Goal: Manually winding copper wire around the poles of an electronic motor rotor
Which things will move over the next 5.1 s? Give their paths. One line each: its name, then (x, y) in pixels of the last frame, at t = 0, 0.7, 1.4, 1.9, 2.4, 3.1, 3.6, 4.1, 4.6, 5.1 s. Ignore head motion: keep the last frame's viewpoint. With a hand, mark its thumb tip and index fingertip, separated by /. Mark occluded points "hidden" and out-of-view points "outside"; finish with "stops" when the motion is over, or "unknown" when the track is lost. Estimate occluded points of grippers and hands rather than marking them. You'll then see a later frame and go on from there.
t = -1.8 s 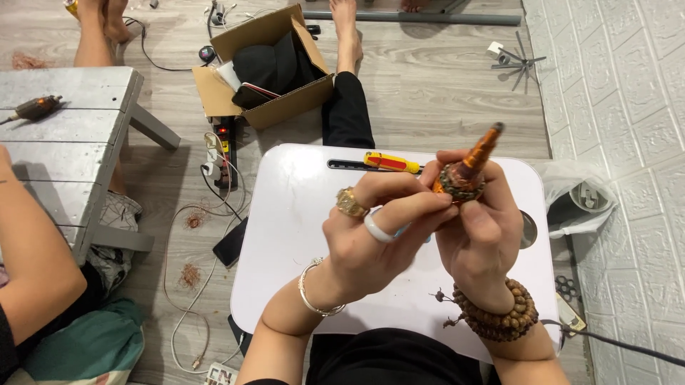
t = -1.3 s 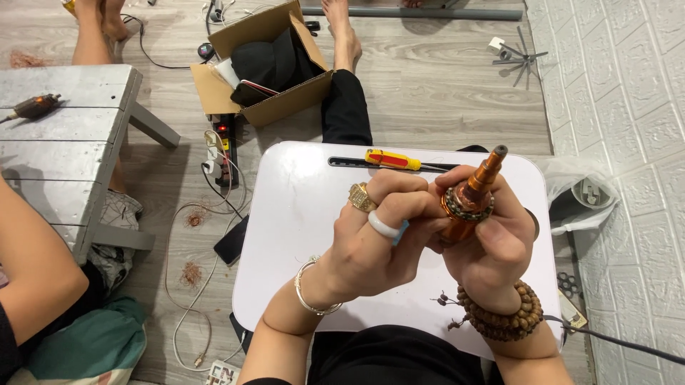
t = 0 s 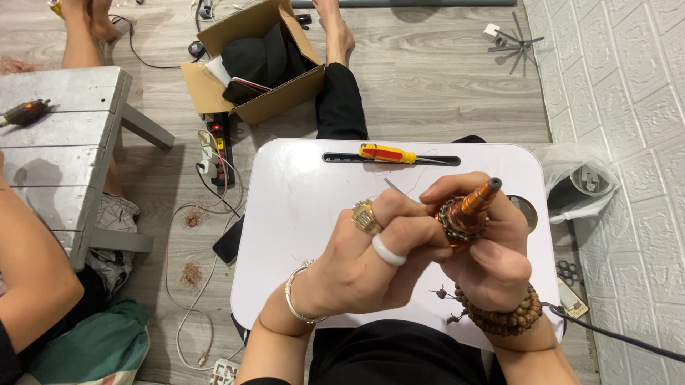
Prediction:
copper-wound motor rotor: (463, 217) (469, 216) (437, 201) (432, 198) (447, 211) (452, 212) (452, 215) stops
left hand: (442, 237)/(440, 234) (435, 226)/(425, 205) (446, 237)/(438, 170) (448, 246)/(433, 168) (458, 257)/(440, 180) (433, 226)/(457, 187) (430, 231)/(453, 191) (435, 231)/(459, 191) stops
right hand: (476, 244)/(436, 191) (492, 240)/(450, 181) (480, 215)/(473, 154) (461, 230)/(475, 221) (471, 228)/(485, 235) (463, 252)/(481, 261) (465, 260)/(477, 270) (480, 234)/(492, 246) (475, 236)/(484, 246) (475, 237)/(484, 247)

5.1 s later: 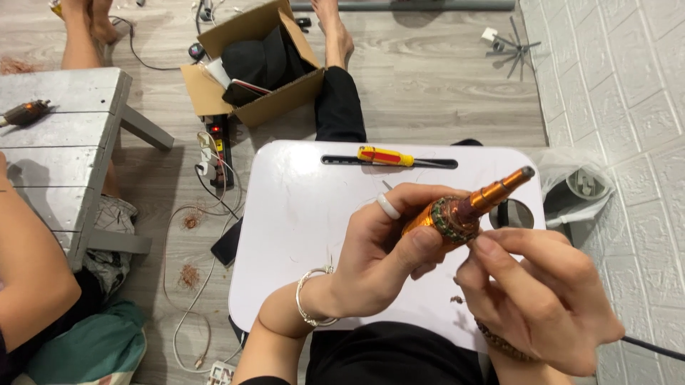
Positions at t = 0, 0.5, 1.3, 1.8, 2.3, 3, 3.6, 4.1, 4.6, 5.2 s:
copper-wound motor rotor: (454, 219) (453, 219) (459, 222) (455, 219) (455, 220) (447, 208) (446, 200) (463, 233) (479, 241) (464, 218)
left hand: (436, 233)/(460, 196) (435, 233)/(462, 196) (451, 250)/(467, 204) (437, 237)/(463, 197) (450, 250)/(455, 195) (437, 235)/(449, 187) (450, 230)/(446, 175) (473, 249)/(442, 208) (477, 271)/(466, 199) (460, 242)/(441, 185)
right hand: (476, 238)/(485, 248) (474, 236)/(485, 243) (477, 240)/(492, 250) (468, 252)/(491, 250) (456, 245)/(479, 250) (459, 248)/(487, 242) (466, 302)/(475, 307) (517, 282)/(513, 177) (520, 241)/(500, 215) (501, 220)/(487, 199)

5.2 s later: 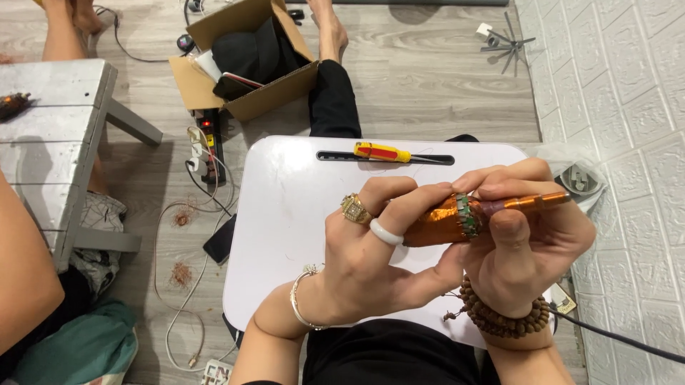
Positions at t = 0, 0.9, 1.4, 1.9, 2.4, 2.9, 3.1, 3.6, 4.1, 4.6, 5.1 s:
copper-wound motor rotor: (466, 217) (465, 209) (476, 220) (483, 225) (457, 227) (434, 206) (431, 203) (435, 194) (428, 178) (454, 205) (449, 199)
left hand: (460, 242)/(443, 183) (454, 230)/(437, 185) (459, 231)/(460, 206) (468, 230)/(486, 234) (461, 251)/(436, 213) (432, 228)/(436, 172) (420, 234)/(441, 167) (434, 216)/(443, 158) (415, 199)/(438, 154) (432, 226)/(470, 171) (433, 221)/(455, 161)
right hand: (504, 219)/(488, 198) (471, 243)/(487, 179) (480, 251)/(502, 196) (482, 251)/(510, 206) (469, 237)/(465, 223) (454, 229)/(453, 222) (453, 225)/(449, 216) (457, 223)/(450, 217) (489, 312)/(476, 294) (455, 238)/(476, 228) (450, 236)/(456, 245)

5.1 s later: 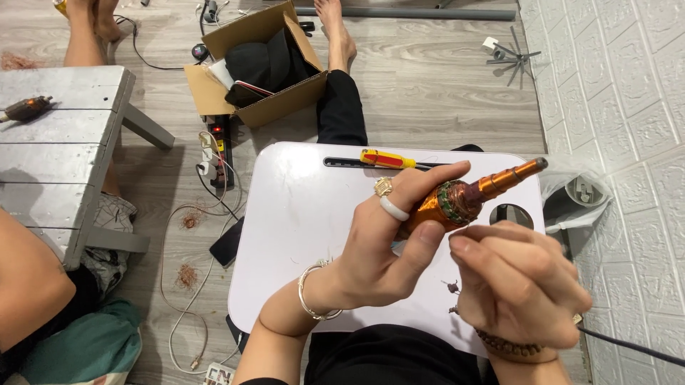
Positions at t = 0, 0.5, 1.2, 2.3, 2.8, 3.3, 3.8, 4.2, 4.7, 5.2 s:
copper-wound motor rotor: (456, 203) (440, 203) (448, 211) (462, 222) (468, 228) (472, 233) (472, 232) (471, 231) (466, 229) (464, 225)
left hand: (440, 224)/(462, 166) (415, 207)/(457, 178) (436, 238)/(462, 187) (445, 239)/(470, 183) (444, 251)/(465, 187) (451, 254)/(463, 193) (458, 259)/(464, 194) (454, 255)/(462, 192) (452, 250)/(467, 196) (446, 247)/(469, 196)
right hand: (456, 240)/(462, 249) (471, 247)/(490, 248) (450, 250)/(466, 247) (467, 255)/(485, 265) (463, 263)/(484, 271) (460, 273)/(480, 278) (462, 274)/(478, 277) (468, 270)/(484, 273) (469, 285)/(494, 272) (461, 270)/(480, 266)

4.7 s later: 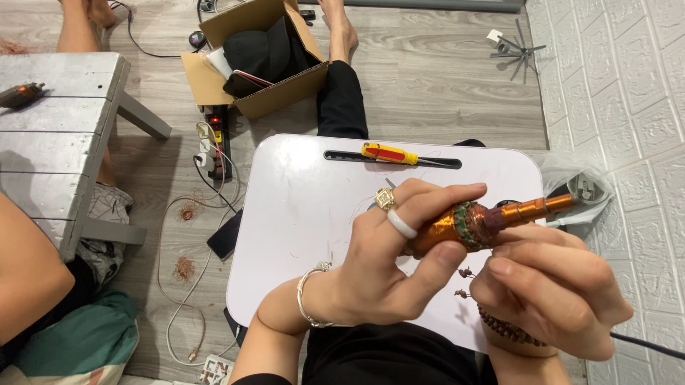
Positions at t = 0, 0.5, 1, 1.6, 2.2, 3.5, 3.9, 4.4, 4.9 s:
copper-wound motor rotor: (473, 225) (471, 220) (469, 216) (464, 210) (482, 215) (472, 222) (464, 223) (445, 211) (440, 202)
left hand: (458, 246)/(475, 190) (451, 243)/(477, 191) (454, 240)/(473, 187) (455, 234)/(463, 175) (467, 249)/(469, 187) (467, 257)/(470, 193) (451, 257)/(455, 188) (428, 231)/(448, 188) (436, 232)/(443, 184)
right hand: (474, 282)/(499, 269) (466, 267)/(485, 263) (476, 253)/(493, 252) (482, 235)/(492, 247) (483, 246)/(492, 252) (511, 234)/(531, 230) (483, 238)/(508, 236) (461, 249)/(477, 246) (450, 242)/(459, 242)

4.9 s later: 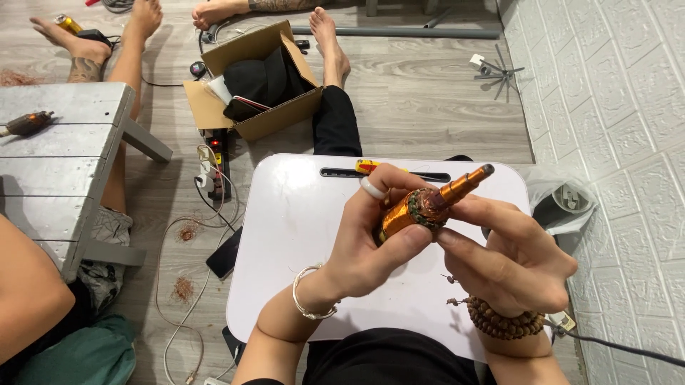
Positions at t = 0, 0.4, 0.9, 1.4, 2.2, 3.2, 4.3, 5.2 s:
copper-wound motor rotor: (426, 209) (428, 212) (456, 216) (464, 211) (461, 214) (458, 213) (471, 215) (456, 222)
left hand: (423, 235)/(427, 192) (433, 237)/(418, 183) (459, 232)/(439, 190) (461, 227)/(445, 189) (462, 246)/(443, 187) (454, 242)/(437, 185) (461, 223)/(462, 193) (455, 254)/(444, 192)
right hand: (437, 246)/(445, 245) (450, 245)/(456, 239) (460, 250)/(475, 240) (458, 239)/(472, 238) (464, 246)/(476, 250) (461, 245)/(479, 238) (475, 242)/(484, 233) (457, 240)/(472, 249)

